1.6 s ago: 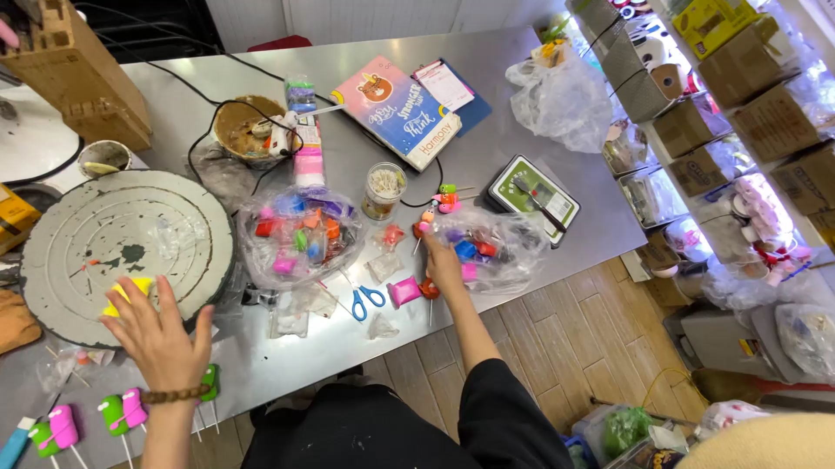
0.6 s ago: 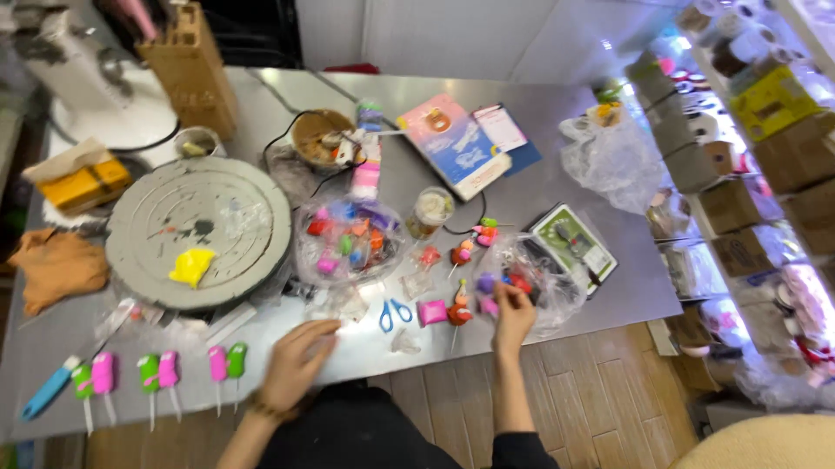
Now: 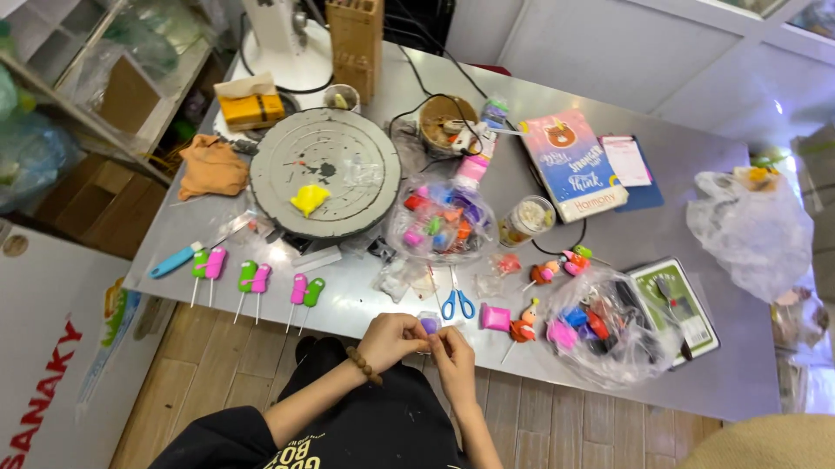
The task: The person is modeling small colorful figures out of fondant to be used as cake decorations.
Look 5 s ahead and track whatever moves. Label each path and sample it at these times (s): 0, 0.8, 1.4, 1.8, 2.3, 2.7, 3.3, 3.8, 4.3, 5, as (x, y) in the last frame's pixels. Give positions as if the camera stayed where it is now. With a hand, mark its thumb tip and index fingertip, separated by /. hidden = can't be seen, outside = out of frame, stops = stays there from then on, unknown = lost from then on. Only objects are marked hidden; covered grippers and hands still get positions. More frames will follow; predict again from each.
small purple fondant piece: (429, 326) (424, 312) (437, 327) (436, 326) (444, 328) (431, 335) (402, 309) (374, 311) (376, 305) (378, 297)
small clear plastic wrapper: (428, 320) (419, 308) (433, 324) (434, 324) (446, 327) (433, 334) (467, 324) hidden hidden hidden
left hand: (426, 346)/(423, 345) (405, 305)/(398, 303) (418, 342)/(428, 316) (420, 340)/(425, 316) (435, 338)/(434, 320) (426, 348)/(429, 328) (400, 311)/(395, 296) (380, 303)/(388, 301) (369, 278)/(368, 312) (394, 297)/(398, 287)
right hand: (430, 340)/(431, 346) (442, 324)/(446, 308) (451, 328)/(451, 332) (443, 335)/(442, 318) (455, 328)/(463, 334) (439, 338)/(443, 341) (492, 311)/(494, 315) (568, 320)/(581, 309) (558, 356)/(567, 346) (589, 344)/(596, 345)

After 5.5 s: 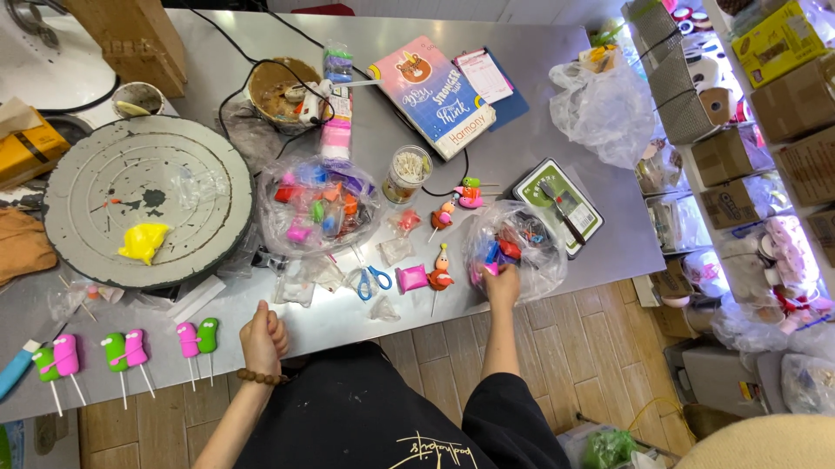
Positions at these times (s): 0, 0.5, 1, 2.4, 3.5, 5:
small purple fondant piece: (277, 322) (273, 329) (299, 320) (256, 284) (224, 306) (224, 306)
larger purple fondant piece: hidden hidden (513, 264) (370, 285) (337, 343) (333, 347)
crinkled clear plastic wrapper: hidden hidden (512, 263) (366, 290) (338, 342) (324, 345)
pink fondant packet: (492, 270) (526, 274) (524, 289) stops
clear bag of red, blue and black fondant packets: (517, 250) (522, 252) (524, 255) (501, 283) stops
left hand: (259, 300)/(265, 335) (280, 304)/(293, 306) (270, 310)/(297, 289) (273, 306)/(248, 279) (330, 356)/(318, 369) (317, 368)/(316, 338)
right hand: (481, 270)/(499, 271) (516, 273)/(547, 269) (500, 269)/(521, 266) (383, 306)/(387, 287) (347, 348)/(366, 334) (344, 351)/(341, 339)

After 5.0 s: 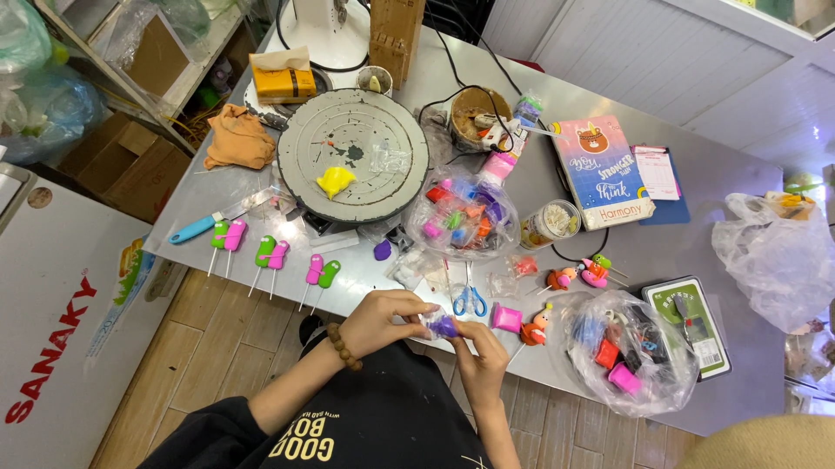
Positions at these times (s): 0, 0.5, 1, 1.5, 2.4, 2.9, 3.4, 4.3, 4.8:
larger purple fondant piece: (444, 327) (425, 342) (431, 340) (418, 349) (440, 330) (442, 334) (420, 314) (426, 312) (443, 327)
crinkled clear plastic wrapper: (437, 322) (428, 340) (431, 336) (423, 350) (439, 327) (442, 332) (432, 313) (430, 312) (447, 328)
left hand: (425, 337)/(437, 311) (423, 352)/(419, 337) (424, 350)/(420, 335) (416, 357)/(414, 344) (418, 336)/(422, 318) (430, 347)/(433, 319) (420, 313)/(417, 301) (415, 318)/(411, 302) (428, 328)/(425, 314)
right hand: (447, 336)/(451, 325) (440, 354)/(437, 343) (446, 344)/(440, 346) (434, 354)/(434, 361) (462, 334)/(458, 335) (454, 338)/(448, 333) (463, 326)/(461, 315) (440, 318)/(442, 323) (459, 337)/(464, 343)

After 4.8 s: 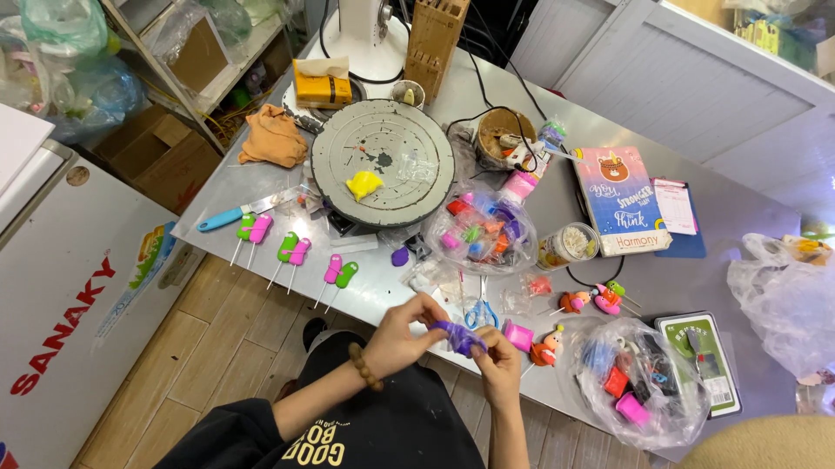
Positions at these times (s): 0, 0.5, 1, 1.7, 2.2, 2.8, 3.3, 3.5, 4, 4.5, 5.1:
larger purple fondant piece: (458, 337) (456, 349) (455, 348) (389, 257) (426, 300) (441, 322) (445, 339) (444, 336) (435, 313) (439, 310) (434, 319)
crinkled clear plastic wrapper: (462, 339) (463, 350) (463, 351) (407, 259) (441, 305) (451, 327) (454, 343) (453, 338) (452, 324) stops
left hand: (444, 337)/(443, 322) (453, 366)/(465, 312) (447, 363)/(469, 307) (398, 266)/(390, 237) (431, 311)/(423, 289) (445, 334)/(443, 315) (444, 350)/(444, 333) (441, 343)/(446, 330) (437, 326)/(432, 301) (450, 320)/(441, 290) (443, 325)/(436, 311)
right hand: (472, 350)/(477, 356) (467, 356)/(480, 365) (459, 363)/(478, 348) (494, 350)/(501, 333) (452, 316)/(474, 312) (464, 334)/(477, 324) (454, 347)/(471, 327) (450, 338)/(462, 330) (476, 341)/(481, 341) (456, 336)/(460, 341) (463, 332)/(463, 320)

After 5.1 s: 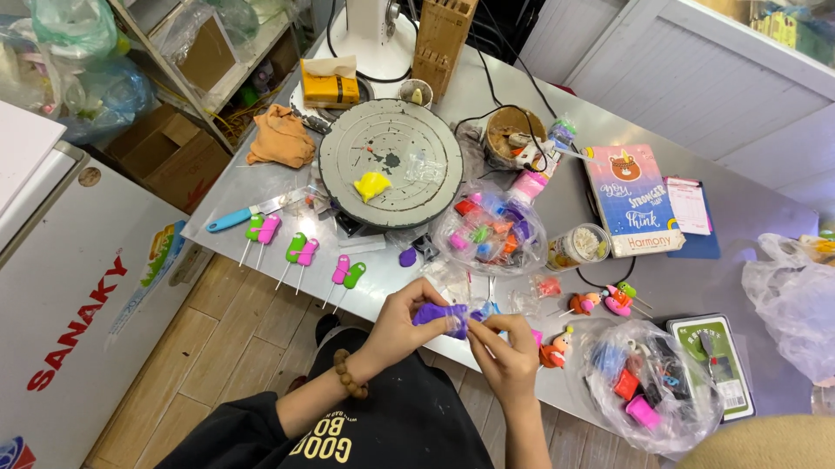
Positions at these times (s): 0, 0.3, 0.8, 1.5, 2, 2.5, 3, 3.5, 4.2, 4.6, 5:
larger purple fondant piece: (441, 319) (446, 324) (434, 296) (438, 305) (440, 304) (433, 304) (447, 319) (444, 316) (452, 337) (448, 322) (445, 319)
crinkled clear plastic wrapper: (459, 319) (463, 326) (500, 308) (485, 315) (476, 308) (473, 297) (480, 299) (475, 306) (478, 314) stops
left hand: (450, 326)/(443, 311) (451, 327)/(444, 316) (442, 307)/(444, 280) (462, 309)/(469, 300) (455, 303)/(459, 297) (453, 299)/(444, 295) (467, 314)/(488, 304) (476, 311)/(480, 307) (460, 318)/(494, 317) (475, 313)/(483, 313) (472, 314)/(486, 305)
right hand: (470, 332)/(470, 320) (467, 336)/(471, 333) (527, 319)/(526, 316) (508, 316)/(505, 307) (501, 318)/(495, 303) (496, 311)/(498, 313) (513, 317)/(521, 303) (503, 327)/(512, 312) (500, 333)/(517, 321) (498, 333)/(509, 324) (507, 327)/(514, 321)

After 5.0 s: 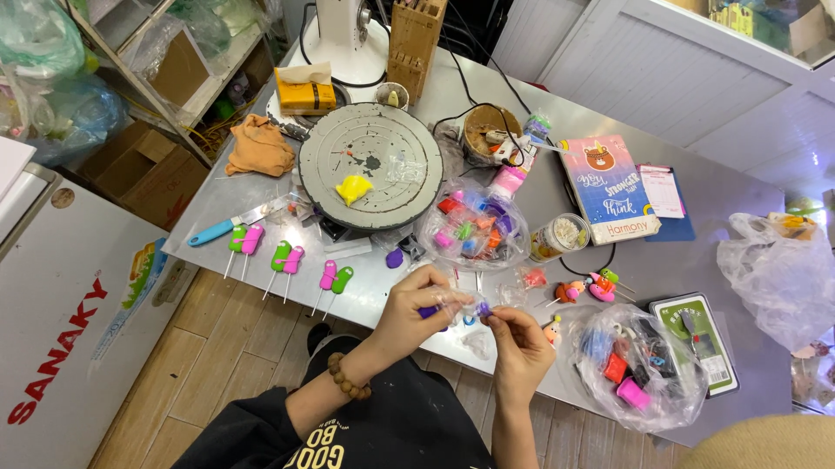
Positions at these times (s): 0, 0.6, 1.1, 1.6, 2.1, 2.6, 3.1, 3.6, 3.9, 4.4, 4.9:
larger purple fondant piece: (431, 315) (429, 312) (375, 285) (374, 267) (368, 291) (365, 275) (362, 259) (382, 252) (394, 248) (402, 251) (386, 262)
crinkled clear plastic wrapper: (466, 309) (469, 316) (481, 322) (475, 330) stops
dark purple fondant packet: hidden hidden (497, 209) (497, 209) (489, 203) (493, 208) (495, 205) (500, 200) (515, 215) (538, 278) (531, 304)
left hand: (456, 309)/(469, 298) (457, 315)/(459, 305) (368, 264)/(381, 270) (381, 260)/(390, 262) (381, 272)/(376, 255) (354, 246)/(359, 271) (380, 254)/(380, 251) (364, 248)/(374, 256) (403, 257)/(397, 243) (405, 261)/(398, 239) (372, 262)/(385, 244)
right hand: (491, 320)/(498, 314) (488, 319)/(492, 314) (511, 299)/(514, 298) (509, 282)/(521, 276) (470, 222)/(484, 210) (502, 223)/(501, 218) (501, 223)/(510, 207) (493, 201)/(511, 199) (515, 220)/(535, 218) (539, 284)/(555, 283) (532, 310)/(547, 309)

